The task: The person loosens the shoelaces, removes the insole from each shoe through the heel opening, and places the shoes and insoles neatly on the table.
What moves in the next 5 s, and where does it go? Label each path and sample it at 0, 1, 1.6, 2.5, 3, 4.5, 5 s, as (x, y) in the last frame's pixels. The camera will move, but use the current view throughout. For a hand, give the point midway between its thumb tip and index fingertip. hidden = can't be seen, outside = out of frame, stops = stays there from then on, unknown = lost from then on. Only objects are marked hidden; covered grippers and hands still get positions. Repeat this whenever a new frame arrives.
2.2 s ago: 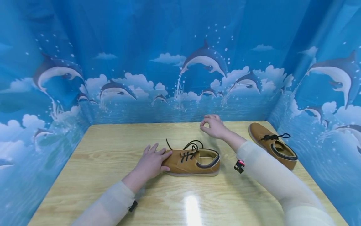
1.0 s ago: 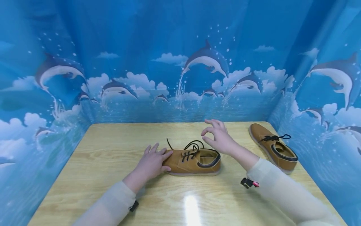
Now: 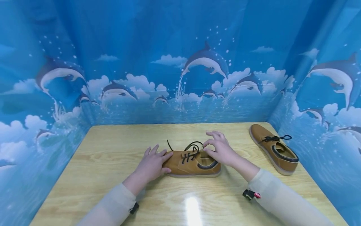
left hand: (172, 162) (173, 159) (174, 155) (171, 148) (172, 147) (182, 135) (182, 135)
right hand: (203, 149) (204, 153) (206, 157) (204, 155) (205, 158) (196, 164) (194, 164)

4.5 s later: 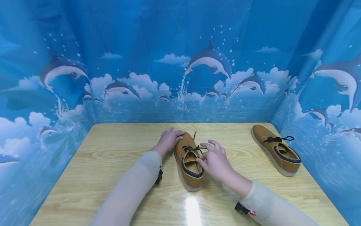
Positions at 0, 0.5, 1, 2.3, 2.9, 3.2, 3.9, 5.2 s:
left hand: (184, 135) (184, 134) (183, 134) (183, 153) (184, 156) (183, 155) (178, 153) (182, 151)
right hand: (198, 163) (197, 163) (196, 163) (194, 157) (194, 156) (195, 156) (199, 154) (195, 152)

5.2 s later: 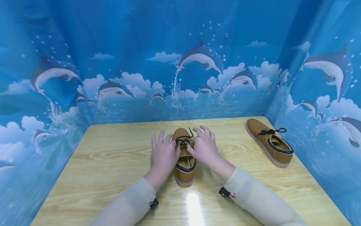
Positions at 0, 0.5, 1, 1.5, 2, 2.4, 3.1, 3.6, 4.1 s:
left hand: (177, 148) (173, 150) (170, 151) (167, 151) (171, 152) (173, 153) (167, 145) (167, 136) (168, 130)
right hand: (190, 148) (194, 147) (198, 147) (199, 146) (195, 148) (193, 150) (195, 155) stops

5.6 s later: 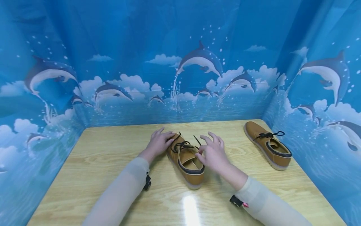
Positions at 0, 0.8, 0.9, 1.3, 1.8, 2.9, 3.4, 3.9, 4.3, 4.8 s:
left hand: (174, 137) (170, 140) (169, 139) (169, 139) (166, 143) (162, 150) (162, 151) stops
right hand: (198, 157) (200, 152) (201, 153) (206, 156) (205, 152) (201, 145) (200, 144) (200, 143) (199, 147) (198, 151)

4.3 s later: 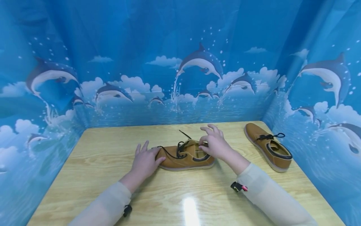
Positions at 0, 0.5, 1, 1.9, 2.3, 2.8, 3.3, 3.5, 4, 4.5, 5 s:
tan insole: hidden hidden hidden (198, 152) (198, 152) (198, 151) (198, 149) (198, 149) (198, 149) (199, 149) (203, 145)
right hand: (199, 148) (198, 152) (198, 155) (197, 150) (198, 149) (199, 146) (199, 142) (196, 144) (196, 144) (197, 143) (207, 137)

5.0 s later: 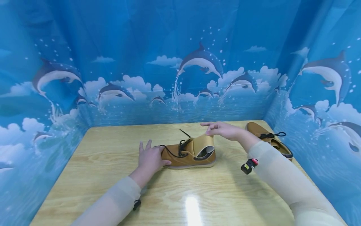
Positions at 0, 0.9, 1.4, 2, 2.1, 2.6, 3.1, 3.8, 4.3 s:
tan insole: (203, 144) (220, 142) (229, 133) (233, 132) (233, 133) (224, 141) (221, 146) (222, 150) (222, 150)
right hand: (207, 136) (227, 133) (237, 125) (242, 125) (241, 126) (234, 136) (231, 144) (229, 141) (221, 138)

